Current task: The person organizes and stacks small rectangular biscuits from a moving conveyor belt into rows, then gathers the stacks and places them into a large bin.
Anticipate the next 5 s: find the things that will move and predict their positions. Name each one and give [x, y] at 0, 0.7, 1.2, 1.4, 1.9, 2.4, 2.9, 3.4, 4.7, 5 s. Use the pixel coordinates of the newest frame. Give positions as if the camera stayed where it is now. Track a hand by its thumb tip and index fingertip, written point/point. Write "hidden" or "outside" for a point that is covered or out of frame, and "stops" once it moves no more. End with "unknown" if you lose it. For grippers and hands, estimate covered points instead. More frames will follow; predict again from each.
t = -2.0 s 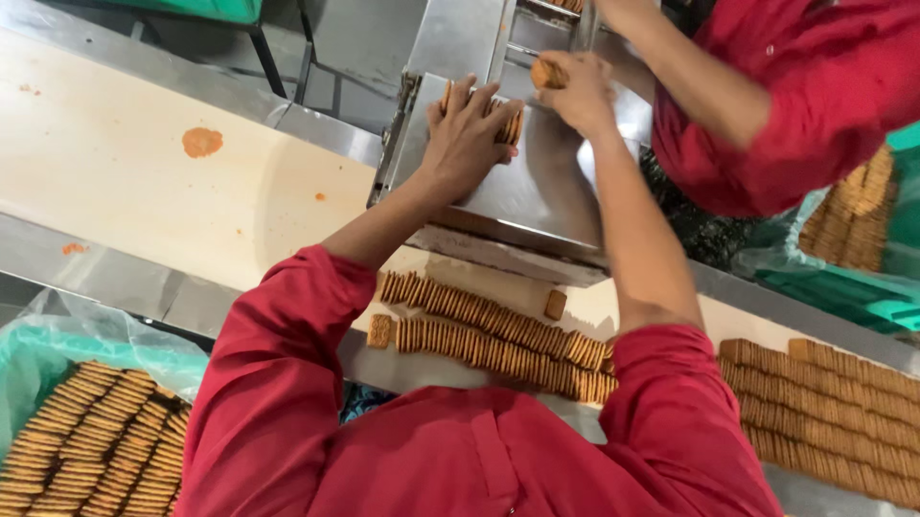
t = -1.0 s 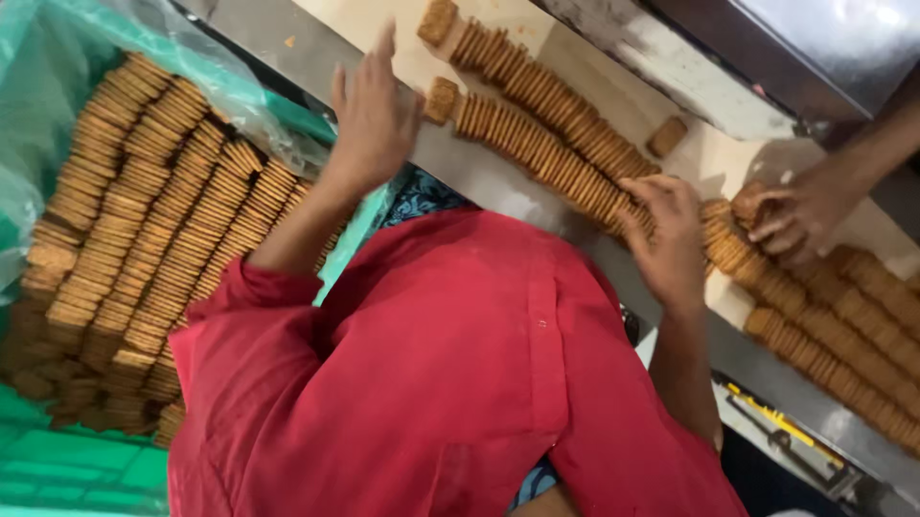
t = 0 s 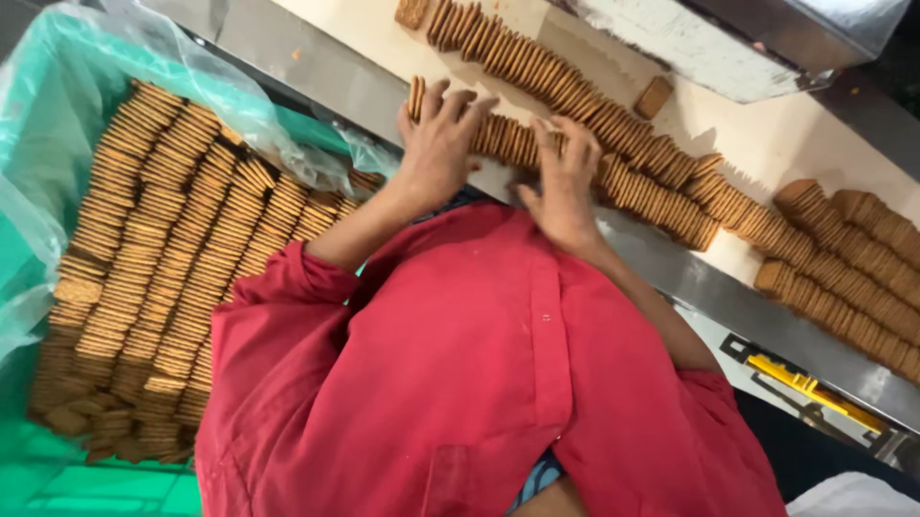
row of brown biscuits: [500, 135] outside outside outside hidden hidden hidden hidden hidden hidden
stack of brown biscuits: [471, 34] [471, 34] [471, 34] [471, 34] [471, 34] [424, 10] [407, 25] [409, 32] outside outside
small stack of brown biscuits: [683, 220] [683, 220] [683, 220] [683, 220] [683, 220] [656, 218] [639, 233] [618, 237] outside outside
left hand: [470, 162]/[483, 104] outside outside outside outside [371, 37]/outside [364, 25]/outside [370, 59]/outside outside outside
right hand: [522, 192]/[538, 126] outside outside outside [689, 257]/[696, 230] [601, 228]/[647, 196] [579, 238]/[615, 210] [577, 245]/[611, 218] [737, 31]/outside outside

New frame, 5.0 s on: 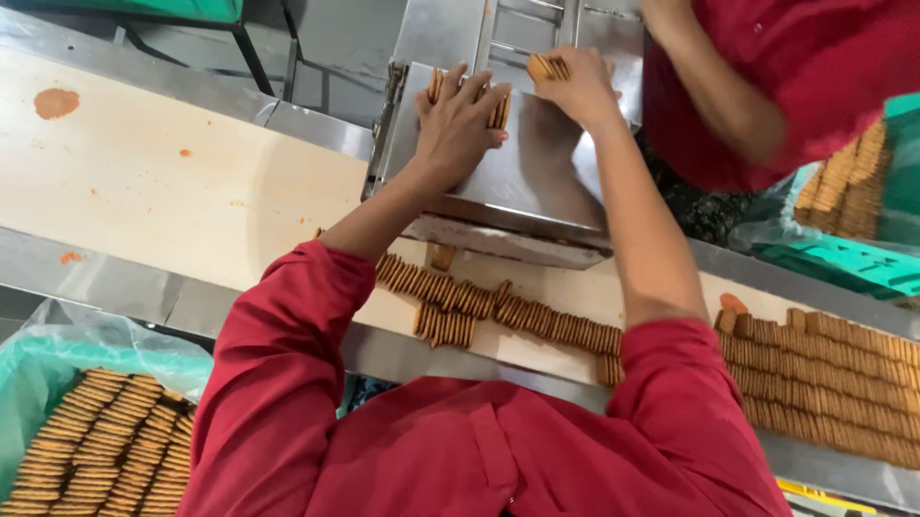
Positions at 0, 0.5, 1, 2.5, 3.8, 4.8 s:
stack of brown biscuits: [469, 101] [512, 39] hidden hidden hidden hidden
small stack of brown biscuits: [548, 69] outside hidden hidden hidden hidden
small stack of brown biscuits: [444, 326] [444, 326] [444, 326] [536, 156] hidden hidden
stack of brown biscuits: [427, 273] [427, 273] [427, 273] [427, 273] [312, 217] [305, 230]
small stack of brown biscuits: hidden hidden hidden [547, 307] [547, 307] [515, 290]
left hand: [502, 142]/[507, 85] [546, 63]/outside unknown
right hand: [534, 93]/[542, 58] [576, 58]/[579, 38] [478, 368]/[478, 339] [535, 194]/[544, 140] [544, 285]/[540, 249] [487, 309]/[504, 269]

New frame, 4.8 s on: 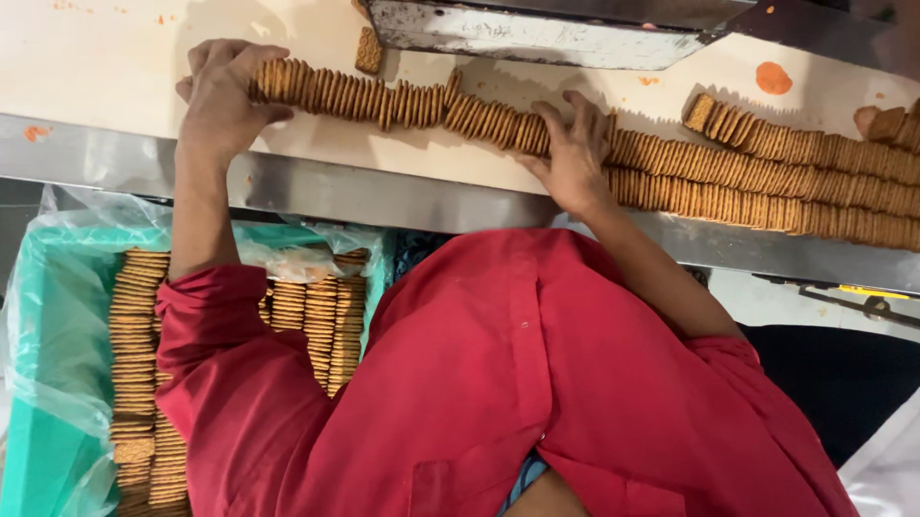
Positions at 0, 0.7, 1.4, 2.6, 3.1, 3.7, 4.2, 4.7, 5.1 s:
stack of brown biscuits: [285, 82] outside outside hidden hidden hidden hidden hidden hidden
small stack of brown biscuits: [546, 135] outside outside outside hidden hidden hidden hidden hidden
stack of brown biscuits: [352, 98] [352, 98] [352, 98] [352, 98] [249, 113] [221, 105] [237, 101] [239, 111] [267, 99]
small stack of brown biscuits: [482, 119] [482, 119] [482, 119] [482, 119] [370, 128] [364, 81] [362, 98] [372, 102] [430, 113]
small stack of brown biscuits: [414, 105] [414, 105] [414, 105] [414, 105] [414, 105] [319, 99] [318, 107] [269, 127] [245, 129]
left hand: [287, 123]/[277, 57] outside outside outside [290, 142]/[275, 54] [339, 135]/[304, 55] [356, 128]/[334, 45] [307, 135]/[287, 83] [299, 125]/[267, 69]
right hand: [513, 161]/[532, 108] [602, 8]/outside outside outside [390, 161]/[393, 62] [382, 112]/[378, 39] [375, 129]/[357, 56] [379, 133]/[370, 72] [423, 142]/[419, 70]

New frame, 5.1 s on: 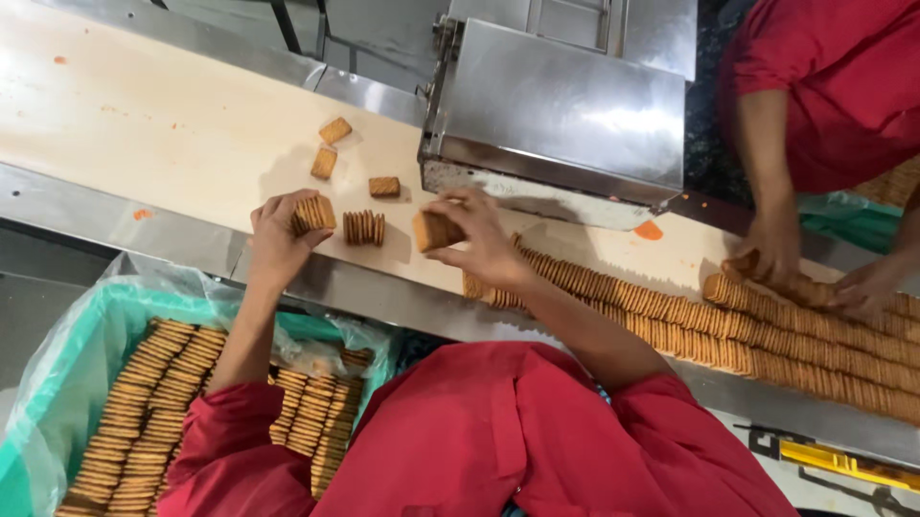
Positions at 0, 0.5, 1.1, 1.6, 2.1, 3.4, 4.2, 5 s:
stack of brown biscuits: [310, 214] [490, 98] [494, 86] outside hidden hidden hidden hidden
small stack of brown biscuits: [438, 228] [555, 124] [585, 109] outside outside hidden hidden hidden
small stack of brown biscuits: [364, 228] [364, 228] [364, 228] [364, 228] [364, 228] [472, 124] [536, 119] [539, 121]
single rectangular biscuit: [335, 131] [335, 131] [335, 131] [335, 131] [335, 131] [272, 133] hidden hidden
single rectangular biscuit: [323, 162] [323, 162] [323, 162] [323, 162] [323, 162] [258, 127] hidden hidden
left hand: [331, 235]/[318, 194] [535, 151]/[548, 91] [529, 134]/[538, 76] [522, 23]/outside [466, 125]/[469, 75] [283, 145]/[265, 116] [524, 132]/[530, 70] [519, 118]/[516, 82]
right hand: [428, 255]/[432, 204] [549, 159]/[558, 97] [563, 146]/[571, 91] outside [543, 102]/[527, 73] [514, 145]/[513, 105] [538, 151]/[549, 90] [522, 153]/[537, 100]

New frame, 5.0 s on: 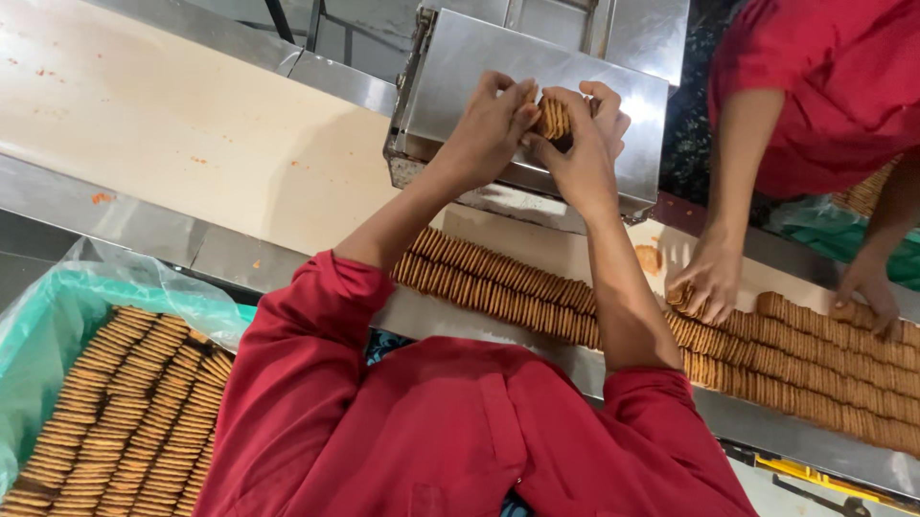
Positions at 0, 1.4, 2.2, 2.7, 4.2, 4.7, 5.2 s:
small stack of brown biscuits: [553, 118] [545, 123] [559, 4] [549, 26] hidden hidden hidden
left hand: [529, 115]/[529, 78] [538, 117]/[531, 91] [511, 22]/outside [485, 30]/outside [422, 399]/[416, 377] [304, 412]/[297, 393] [283, 236]/[271, 216]
right hand: [529, 151]/[548, 98] [523, 152]/[545, 96] [563, 6]/outside [556, 126]/[566, 98] unknown

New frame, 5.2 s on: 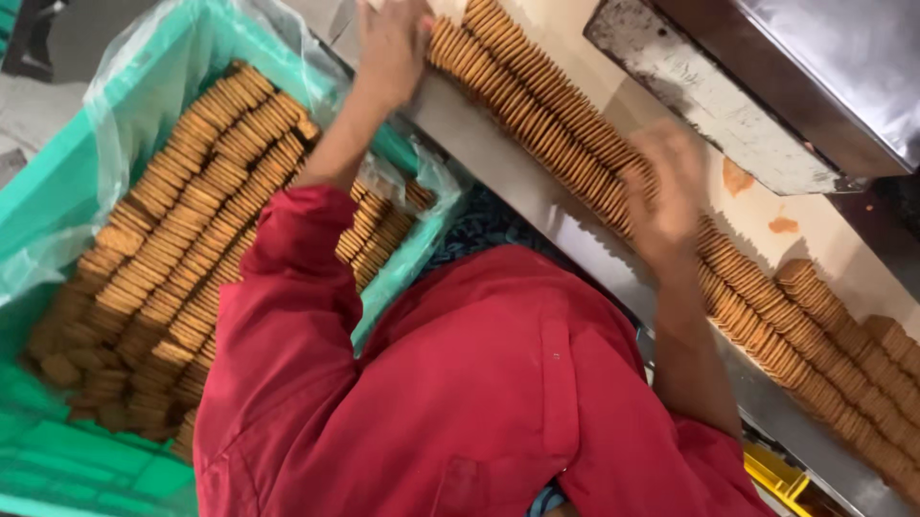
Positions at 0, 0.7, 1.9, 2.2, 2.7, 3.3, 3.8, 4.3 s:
long row of brown biscuits: [517, 112] [512, 124] [188, 240] hidden hidden hidden hidden hidden
row of brown biscuits: [520, 57] [520, 57] [520, 57] [520, 57] [522, 29] [517, 56] [898, 76] outside
left hand: [447, 43]/[445, 13] [460, 131]/[496, 73] [157, 306]/[110, 282] [269, 199]/[232, 151] [457, 23]/outside [502, 85]/[514, 22] [830, 92]/[914, 25] outside
right hand: [632, 175]/[644, 139] [551, 188]/[573, 134] [288, 220]/[243, 188] [391, 249]/[370, 227] [561, 102]/[586, 43] [527, 94]/[545, 33] [866, 128]/outside outside

